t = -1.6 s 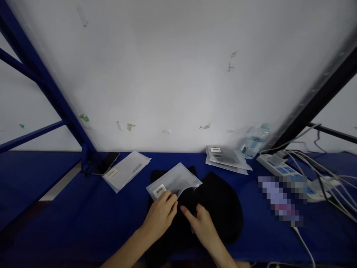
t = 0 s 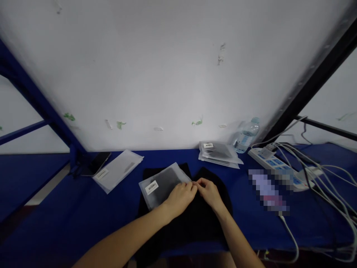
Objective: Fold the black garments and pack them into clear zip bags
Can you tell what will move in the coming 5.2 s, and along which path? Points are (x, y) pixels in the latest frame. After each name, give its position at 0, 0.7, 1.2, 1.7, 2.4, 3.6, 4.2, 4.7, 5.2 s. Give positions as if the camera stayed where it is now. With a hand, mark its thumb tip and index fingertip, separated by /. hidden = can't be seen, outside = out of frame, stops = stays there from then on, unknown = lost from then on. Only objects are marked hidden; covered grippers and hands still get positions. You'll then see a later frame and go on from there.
clear zip bag with barcode label: (165, 189) (167, 188) (173, 185) (215, 147) (223, 147) stops
small folded black garment: (166, 186) (166, 187) (174, 183) (218, 146) (224, 147) stops
black garment: (180, 219) (180, 219) (180, 219) (180, 219) (176, 199) (180, 210) (180, 211) (181, 210) (182, 200)
left hand: (189, 189)/(195, 189) (154, 199)/(160, 184) (157, 201)/(157, 182) (158, 203)/(160, 184) (148, 175)/(151, 169) (152, 208)/(159, 192) unknown
right hand: (194, 181)/(195, 187) (186, 174)/(189, 179) (187, 174)/(188, 179) (228, 143)/(233, 141) (190, 160)/(189, 158) (211, 176)/(206, 173) (224, 227)/(219, 218) (224, 203)/(222, 202) (219, 182)/(223, 184)

